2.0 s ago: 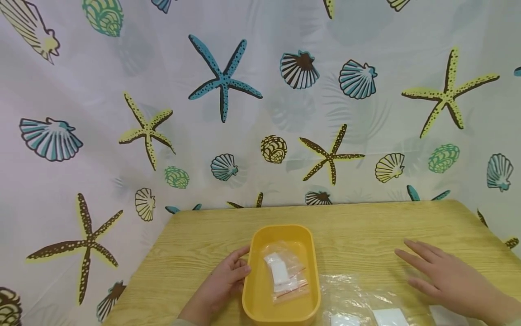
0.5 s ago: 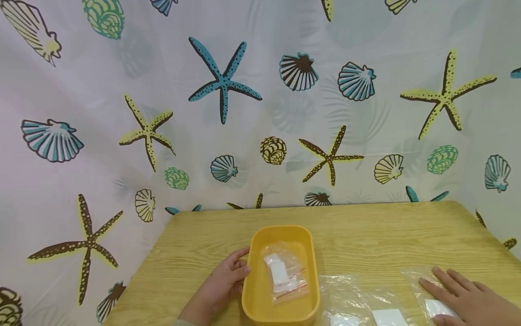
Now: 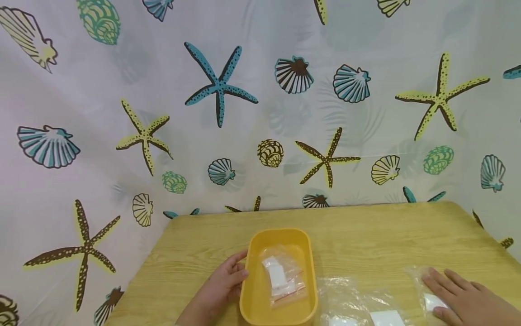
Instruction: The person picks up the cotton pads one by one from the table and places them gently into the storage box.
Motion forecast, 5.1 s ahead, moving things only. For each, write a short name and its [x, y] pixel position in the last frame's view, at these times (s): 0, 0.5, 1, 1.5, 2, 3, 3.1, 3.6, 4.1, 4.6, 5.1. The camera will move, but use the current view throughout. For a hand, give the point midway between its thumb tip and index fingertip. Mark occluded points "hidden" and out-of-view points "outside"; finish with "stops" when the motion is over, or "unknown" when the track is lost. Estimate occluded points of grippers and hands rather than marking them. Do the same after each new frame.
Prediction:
cotton pad in clear zip bag: [436, 302] [432, 294] [420, 281] [397, 269] [368, 264] [311, 264] [307, 264] [285, 263] [271, 265] [268, 267] [275, 301]
right hand: [395, 282] [395, 280] [384, 265] [365, 254] [339, 248] [292, 247] [287, 247] [267, 247] [258, 248] [253, 248] [261, 255]

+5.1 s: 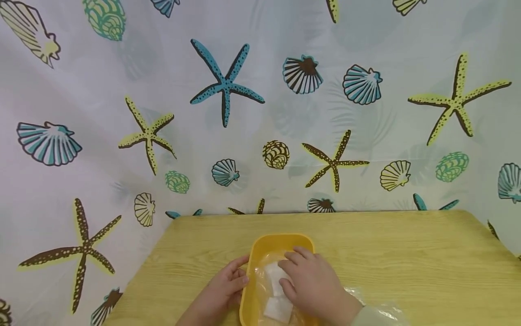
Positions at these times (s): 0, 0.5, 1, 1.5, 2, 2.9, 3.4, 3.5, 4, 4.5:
right hand: [265, 260] [279, 258] [288, 259] [304, 262] [323, 264] [339, 275] [353, 296] [356, 304] [361, 316] [358, 314]

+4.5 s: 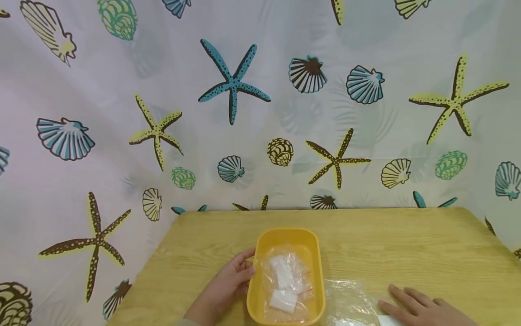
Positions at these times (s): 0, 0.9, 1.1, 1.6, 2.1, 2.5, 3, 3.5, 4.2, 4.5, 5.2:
cotton pad in clear zip bag: [390, 319] [392, 318] [392, 314] [388, 304] [377, 293] [365, 283] [343, 272] [321, 266] [302, 265] [298, 265] [291, 264]
right hand: [359, 305] [361, 305] [363, 299] [360, 289] [350, 277] [340, 269] [322, 260] [302, 254] [287, 252] [283, 253] [277, 251]

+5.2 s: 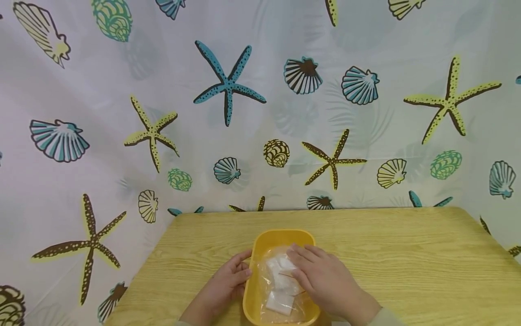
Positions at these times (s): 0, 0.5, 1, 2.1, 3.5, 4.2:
cotton pad in clear zip bag: [287, 265] [283, 281] stops
right hand: [273, 251] [269, 255] [274, 258] [293, 266] [318, 301] [317, 302]

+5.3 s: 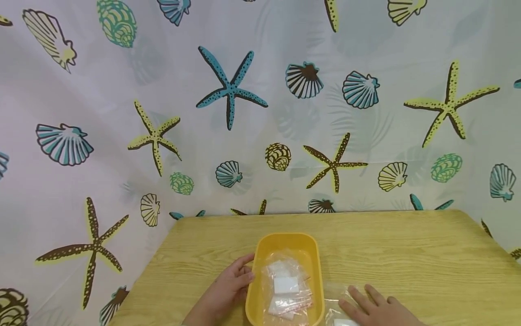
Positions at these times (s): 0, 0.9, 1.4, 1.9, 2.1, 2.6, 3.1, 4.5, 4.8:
cotton pad in clear zip bag: [345, 320] [345, 320] [343, 319] [343, 318] [345, 312] [347, 302] [341, 295] [312, 271] [303, 268]
right hand: [320, 304] [322, 303] [320, 303] [320, 302] [321, 292] [325, 276] [319, 269] [296, 249] [287, 246]

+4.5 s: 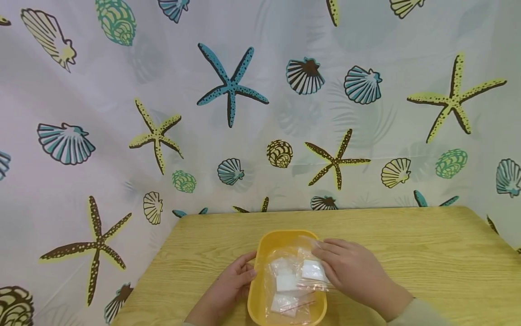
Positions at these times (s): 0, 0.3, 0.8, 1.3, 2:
cotton pad in clear zip bag: [313, 269] [305, 266] [294, 267] [290, 298] [290, 298]
right hand: [297, 247] [289, 244] [281, 244] [276, 248] [288, 248]

